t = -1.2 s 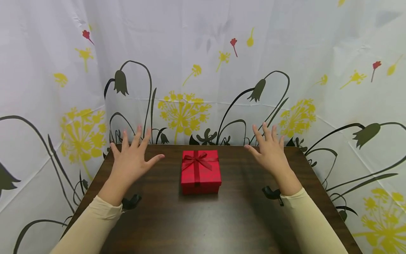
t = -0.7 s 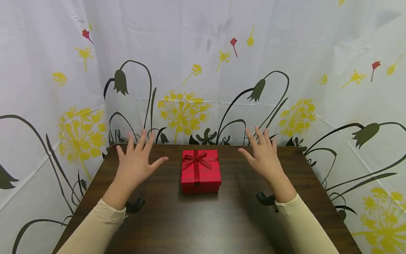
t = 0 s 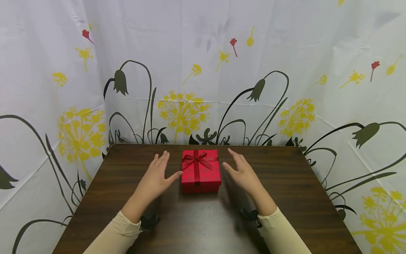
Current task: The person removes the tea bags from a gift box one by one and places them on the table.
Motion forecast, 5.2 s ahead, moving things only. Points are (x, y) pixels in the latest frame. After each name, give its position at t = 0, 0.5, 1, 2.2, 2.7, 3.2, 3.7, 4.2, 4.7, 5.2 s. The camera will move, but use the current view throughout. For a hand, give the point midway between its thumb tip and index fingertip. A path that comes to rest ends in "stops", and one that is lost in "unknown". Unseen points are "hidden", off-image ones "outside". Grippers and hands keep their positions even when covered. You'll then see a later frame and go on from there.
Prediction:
red gift box lid with ribbon bow: (200, 167) (200, 167) (200, 166) (200, 165) (201, 163) (201, 161) (202, 155) (192, 152) (174, 152) (161, 158)
left hand: (168, 162) (175, 169) (177, 169) (178, 170) (179, 170) (179, 168) (178, 163) (168, 162) (151, 165) (136, 170)
right hand: (217, 156) (213, 163) (210, 165) (210, 167) (210, 167) (210, 165) (211, 162) (205, 160) (189, 162) (176, 168)

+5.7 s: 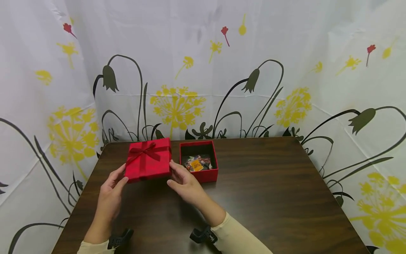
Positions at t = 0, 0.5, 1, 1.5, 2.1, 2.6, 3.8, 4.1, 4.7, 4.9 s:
red gift box lid with ribbon bow: (148, 160) (151, 165) stops
left hand: (122, 168) (126, 172) (128, 175) (130, 178) (130, 178) (129, 177) (131, 164) (144, 158) (163, 151) (167, 150)
right hand: (161, 171) (157, 174) (155, 180) (157, 183) (158, 182) (155, 183) (163, 167) (173, 158) (184, 149) (187, 146)

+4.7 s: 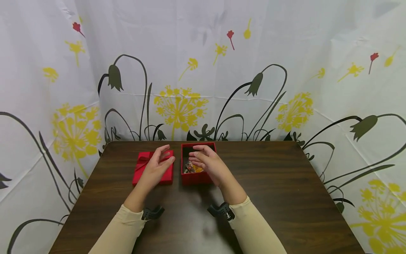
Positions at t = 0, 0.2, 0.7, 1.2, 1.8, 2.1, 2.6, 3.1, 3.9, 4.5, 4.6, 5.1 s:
tea bag packet with yellow label: (197, 168) (197, 168) (197, 168) (197, 168) (197, 168) (197, 168) (195, 164) (195, 164) (195, 155) (198, 149) (199, 148) (209, 141)
left hand: (165, 151) (169, 150) (180, 153) (183, 153) (184, 156) stops
right hand: (186, 149) (189, 147) (192, 147) (192, 147) (188, 151) (187, 153) (187, 157) (189, 160) (189, 149) (191, 143) (193, 140) (206, 137)

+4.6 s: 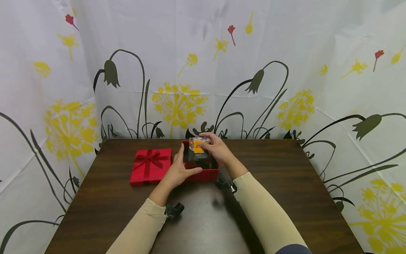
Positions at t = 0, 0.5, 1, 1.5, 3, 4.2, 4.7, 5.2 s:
tea bag packet with yellow label: (199, 147) (209, 140) (228, 138) (240, 141) (236, 156) (234, 152) stops
right hand: (193, 139) (205, 136) (225, 133) (235, 144) (230, 158) (223, 161) stops

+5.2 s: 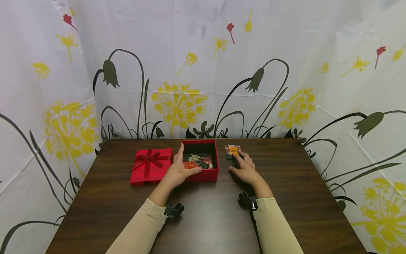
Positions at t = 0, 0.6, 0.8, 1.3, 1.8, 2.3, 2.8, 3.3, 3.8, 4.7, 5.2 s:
right hand: (223, 159) (228, 153) (226, 151) (215, 147) (203, 145) (193, 146) (192, 151) (190, 152) (188, 155) (187, 158) (190, 159)

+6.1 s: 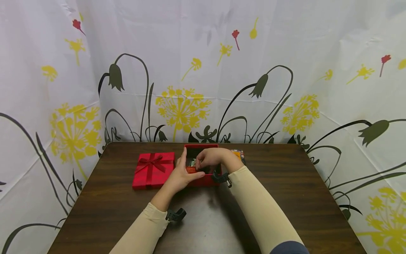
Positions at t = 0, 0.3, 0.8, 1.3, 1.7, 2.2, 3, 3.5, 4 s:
orange-red tea bag packet: (192, 169) (193, 169) (196, 166) (196, 159) (199, 156) (214, 150) (249, 144) (262, 150) (259, 158)
right hand: (191, 167) (192, 169) (191, 165) (191, 158) (194, 158) (210, 153) (245, 144) (259, 149) (252, 158)

